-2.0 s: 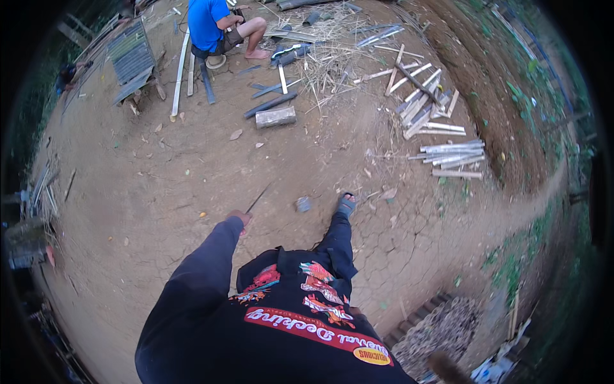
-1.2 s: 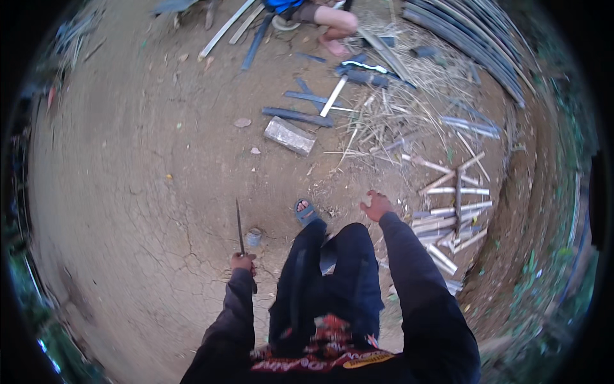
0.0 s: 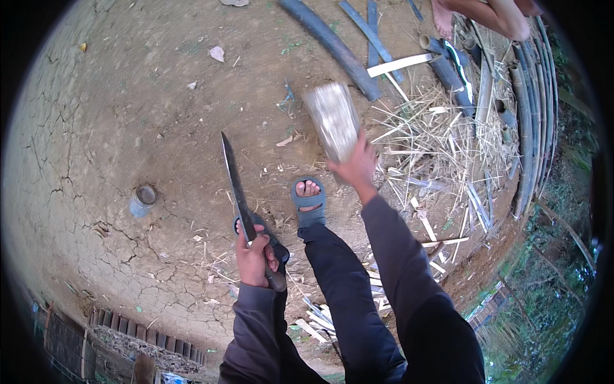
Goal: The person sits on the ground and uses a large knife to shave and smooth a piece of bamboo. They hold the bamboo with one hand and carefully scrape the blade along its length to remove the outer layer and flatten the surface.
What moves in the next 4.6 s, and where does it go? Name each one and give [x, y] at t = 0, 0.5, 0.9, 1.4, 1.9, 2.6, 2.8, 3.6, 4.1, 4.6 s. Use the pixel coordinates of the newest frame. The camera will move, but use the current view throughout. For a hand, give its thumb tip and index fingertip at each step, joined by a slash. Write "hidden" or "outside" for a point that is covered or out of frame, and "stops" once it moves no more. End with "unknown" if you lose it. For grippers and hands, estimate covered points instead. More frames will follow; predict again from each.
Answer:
large knife: [242, 204] [247, 194] [254, 198] [279, 200] [276, 301] [312, 223] [311, 221] [277, 193] [313, 236] [314, 217]
wooden block: [334, 120] [373, 227] [364, 237] [364, 237] hidden hidden hidden hidden hidden hidden
pale flat bamboo strip: [400, 64] [400, 64] [400, 64] [403, 64] [306, 121] [283, 221] [283, 221] [276, 180] [309, 238] [317, 233]
left hand: [265, 236]/[261, 228] [268, 233]/[264, 222] [276, 231]/[271, 220] [319, 261]/[308, 246] [309, 290]/[300, 280] [313, 215]/[321, 197] [331, 215]/[325, 202] [288, 179]/[284, 180] [321, 224]/[323, 217] [329, 221]/[335, 213]
right hand: [331, 161]/[366, 128] [359, 240]/[383, 235] [382, 150]/[383, 144] [386, 73]/[377, 63] [310, 119]/[300, 106] [330, 214]/[338, 198] [326, 199]/[331, 196] [296, 178]/[300, 170] [335, 205]/[332, 191] [340, 184]/[334, 175]

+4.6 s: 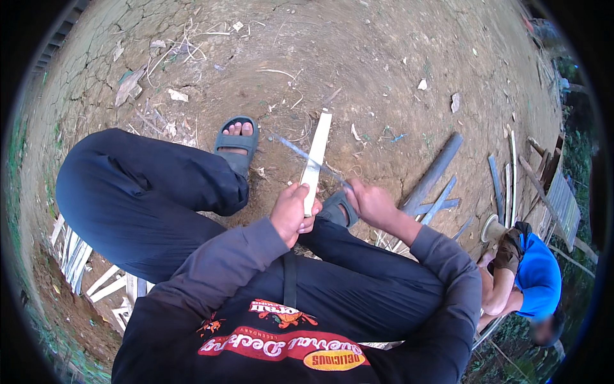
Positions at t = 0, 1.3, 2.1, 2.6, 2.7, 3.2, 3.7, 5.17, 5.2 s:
large knife: [315, 162] [377, 179] [374, 177] [374, 177] [374, 177] [374, 177] [379, 180] [354, 51] [444, 25]
pale flat bamboo strip: [316, 163] [325, 158] [318, 152] [308, 143] [304, 147] [298, 125] [341, 93] [455, 62] [458, 70]
bamboo slat, dark outside and pale inside: [438, 202] [438, 202] [455, 191] [439, 163] stops
short dark bamboo slat: [439, 205] [439, 205] [451, 194] [412, 158] stops
thick dark bamboo tube: [433, 173] [433, 173] [433, 173] [433, 173] [446, 168] [449, 198] [503, 200] stops
left hand: [306, 186]/[316, 191] [293, 174]/[302, 180] [283, 176]/[292, 183] [271, 173]/[281, 178] [267, 179]/[277, 183] [286, 166]/[295, 168] [315, 135]/[323, 137] [367, 120]/[372, 125] [369, 128]/[372, 132]
right hand: [343, 193]/[349, 185] [361, 202]/[367, 202] [423, 201]/[428, 211] [411, 148]/[425, 152] [416, 164]/[434, 170] [411, 222]/[424, 227] [365, 222]/[374, 220] [455, 85]/[466, 93] [466, 85]/[475, 92]

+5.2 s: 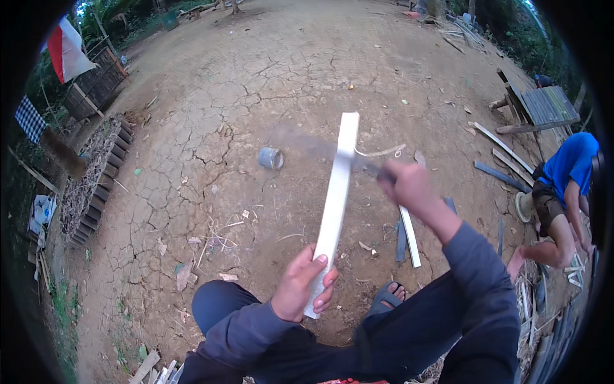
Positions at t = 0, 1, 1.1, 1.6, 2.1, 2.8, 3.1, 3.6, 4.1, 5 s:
large knife: [341, 156] [382, 108] [362, 145] [294, 238] [276, 253] [306, 188] [325, 188] [283, 227] [295, 236] [331, 253]
pale flat bamboo strip: [334, 211] [308, 191] [310, 185] [321, 166] [319, 192] [286, 180] [253, 171] [315, 183] [329, 208] [249, 152]
left hand: [325, 258]/[332, 257] [299, 232]/[320, 221] [300, 226]/[320, 214] [322, 233]/[314, 205] [302, 228]/[327, 222] [272, 210]/[300, 201] [240, 206]/[269, 195] [304, 232]/[327, 221] [321, 244]/[338, 240] [244, 181]/[254, 179]
right hand: [378, 178]/[385, 175] [401, 158]/[409, 164] [387, 176]/[396, 175] [352, 225]/[356, 215] [347, 246]/[348, 233] [367, 206]/[375, 198] [383, 199]/[391, 194] [345, 233]/[357, 226] [354, 223]/[358, 218] [329, 277]/[333, 279]

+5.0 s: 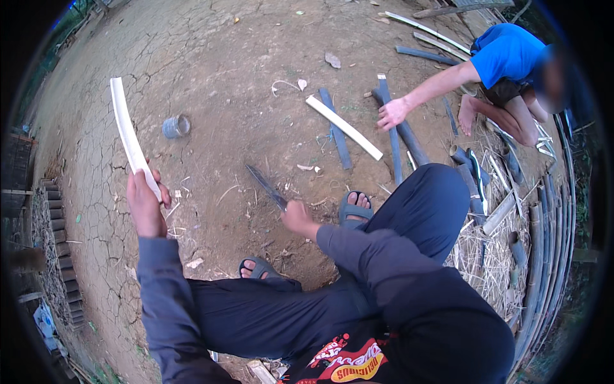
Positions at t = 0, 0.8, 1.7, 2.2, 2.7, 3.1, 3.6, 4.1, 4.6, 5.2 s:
large knife: [271, 190] [265, 216] [287, 189] [269, 163] [71, 127] [98, 163] [167, 110] [204, 56] [228, 78] [216, 184]
pale flat bamboo strip: [130, 139] [117, 182] [115, 123] [126, 138] [127, 89] [128, 83] [189, 52] [187, 71] [214, 144] [201, 143]
left hand: [138, 171]/[150, 161] [120, 184]/[130, 184] [117, 170]/[126, 153] [136, 133]/[147, 129] [168, 88]/[177, 90] [199, 94]/[204, 95] [238, 71]/[243, 76] [255, 83]/[257, 85] [229, 191]/[250, 188] [219, 198]/[241, 193]
right hand: [283, 215]/[288, 214] outside [288, 224]/[283, 204] [271, 179]/[275, 169] [145, 189]/[147, 163] [176, 224]/[164, 203] [197, 163]/[185, 141] [258, 69]/[254, 55] [265, 92]/[273, 86] [254, 134]/[261, 125]

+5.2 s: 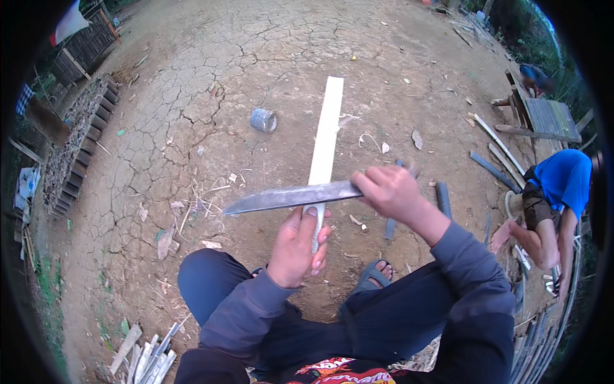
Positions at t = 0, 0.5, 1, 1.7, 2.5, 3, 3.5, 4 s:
large knife: [302, 196] [365, 111] [342, 131] [422, 85] [293, 198] [317, 151] [330, 152] [334, 159]
pale flat bamboo strip: [323, 158] [345, 167] [339, 165] [357, 158] [336, 105] [337, 104] [354, 132] [345, 133]
left hand: [314, 211]/[329, 218] [323, 216]/[337, 225] [319, 214]/[333, 224] [323, 216]/[341, 223] [337, 201]/[342, 180] [332, 194]/[341, 194] [339, 211]/[346, 212] [333, 206]/[343, 210]
right hand: [358, 176]/[368, 173] [389, 147]/[396, 146] [382, 149]/[392, 149] [425, 115]/[421, 126] [331, 218]/[354, 185] [353, 172]/[387, 148] [369, 155]/[398, 146] [366, 171]/[390, 158]

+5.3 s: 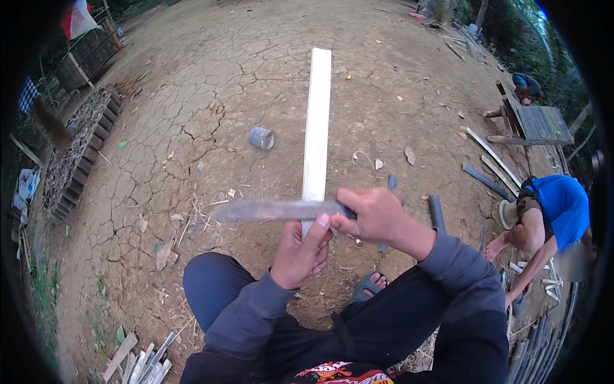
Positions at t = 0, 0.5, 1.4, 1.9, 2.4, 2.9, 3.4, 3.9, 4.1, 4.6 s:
large knife: [293, 210] [285, 232] [304, 175] [332, 171] [320, 179] [348, 177] [407, 130] [313, 199] [297, 227] [349, 150]
pale flat bamboo strip: [316, 139] [309, 141] [241, 175] [324, 223] [311, 223] [359, 206] [361, 235] [335, 219] [334, 220] [334, 230]
left hand: [323, 215]/[324, 219] [326, 210]/[313, 214] [272, 195]/[281, 191] [195, 289]/[191, 280] unknown
right hand: [326, 226]/[349, 208] [323, 237]/[347, 206] [305, 220]/[312, 228] [330, 201]/[341, 213] [329, 209]/[338, 220] [383, 214]/[389, 207] [414, 172]/[410, 183] [347, 219]/[375, 211] [334, 235]/[368, 216] [359, 191]/[387, 189]

